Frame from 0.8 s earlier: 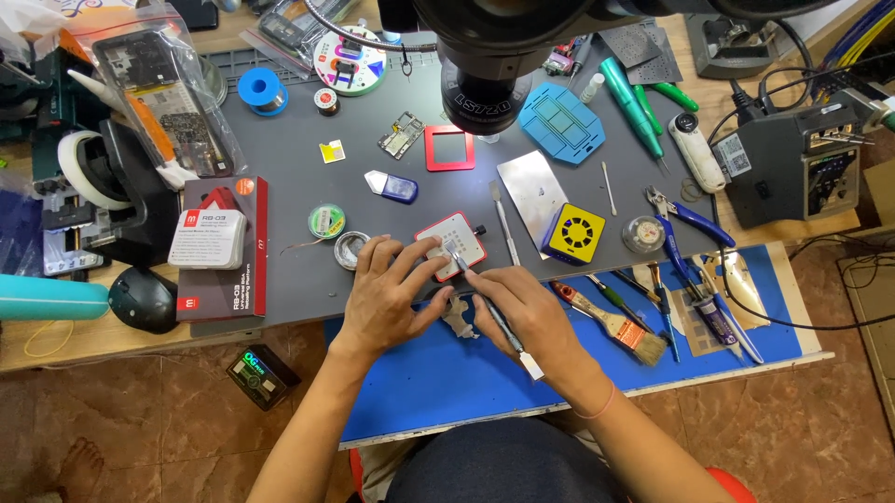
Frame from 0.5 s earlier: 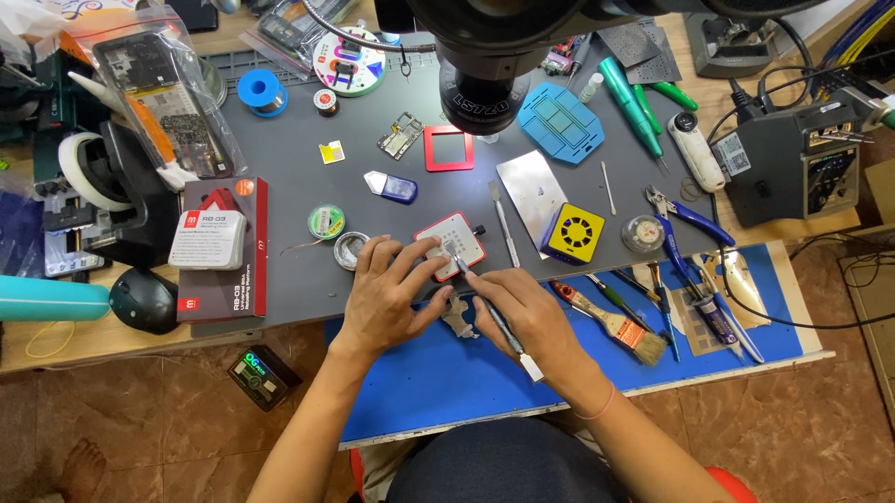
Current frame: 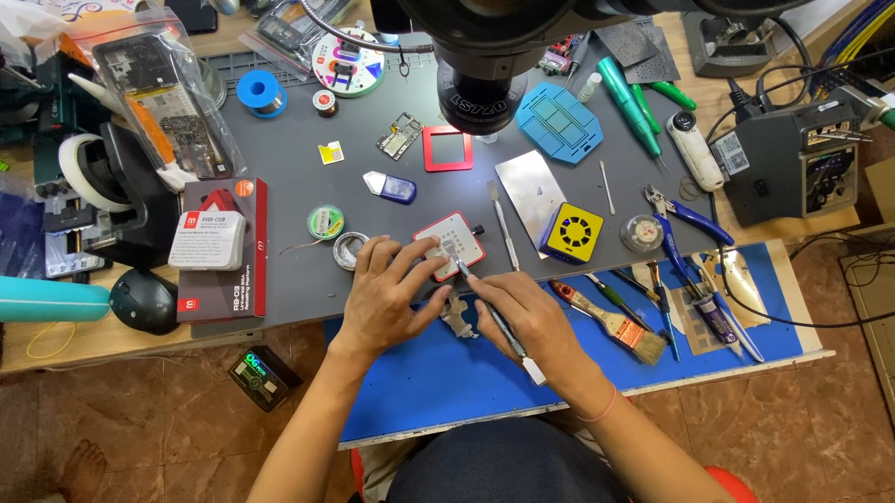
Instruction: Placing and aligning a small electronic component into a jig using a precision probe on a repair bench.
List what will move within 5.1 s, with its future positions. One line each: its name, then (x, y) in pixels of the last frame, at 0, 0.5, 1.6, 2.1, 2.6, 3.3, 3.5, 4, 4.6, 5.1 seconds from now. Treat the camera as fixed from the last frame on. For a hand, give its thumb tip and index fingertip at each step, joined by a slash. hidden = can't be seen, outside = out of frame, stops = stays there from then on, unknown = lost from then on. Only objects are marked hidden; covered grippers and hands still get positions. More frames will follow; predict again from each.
metal probe with flat blade ends: (501, 321) (508, 321) (493, 302) (501, 306) (503, 293) (500, 312) (502, 314) (510, 305) (532, 283) (504, 316)
right hand: (476, 303)/(469, 285) (481, 301)/(473, 286) (467, 284)/(461, 275) (469, 289)/(463, 280) (476, 277)/(466, 265) (478, 291)/(470, 277) (478, 294)/(471, 281) (484, 283)/(471, 268) (500, 261)/(484, 255) (479, 294)/(467, 281)

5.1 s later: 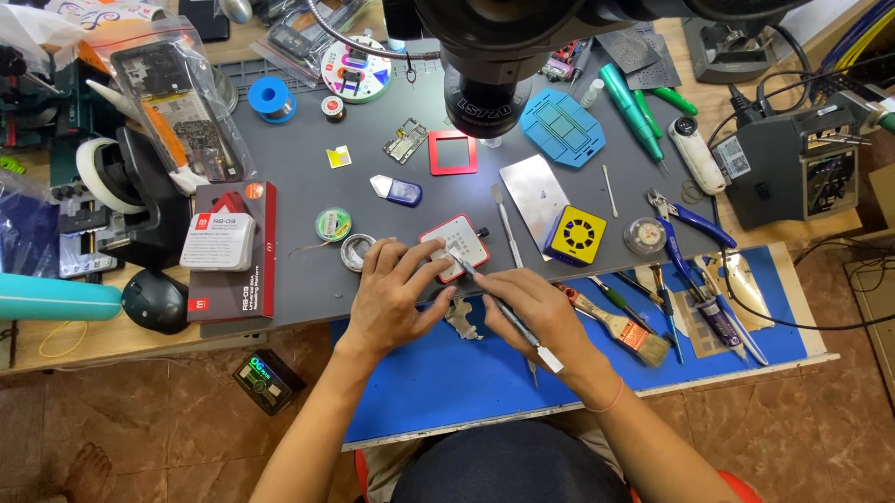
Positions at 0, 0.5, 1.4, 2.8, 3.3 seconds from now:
metal probe with flat blade ends: (509, 316) (520, 321) (497, 290) (504, 301) (502, 313)
right hand: (484, 295)/(472, 281) (491, 300)/(482, 289) (470, 274)/(466, 269) (473, 282)/(467, 277) (482, 296)/(474, 286)

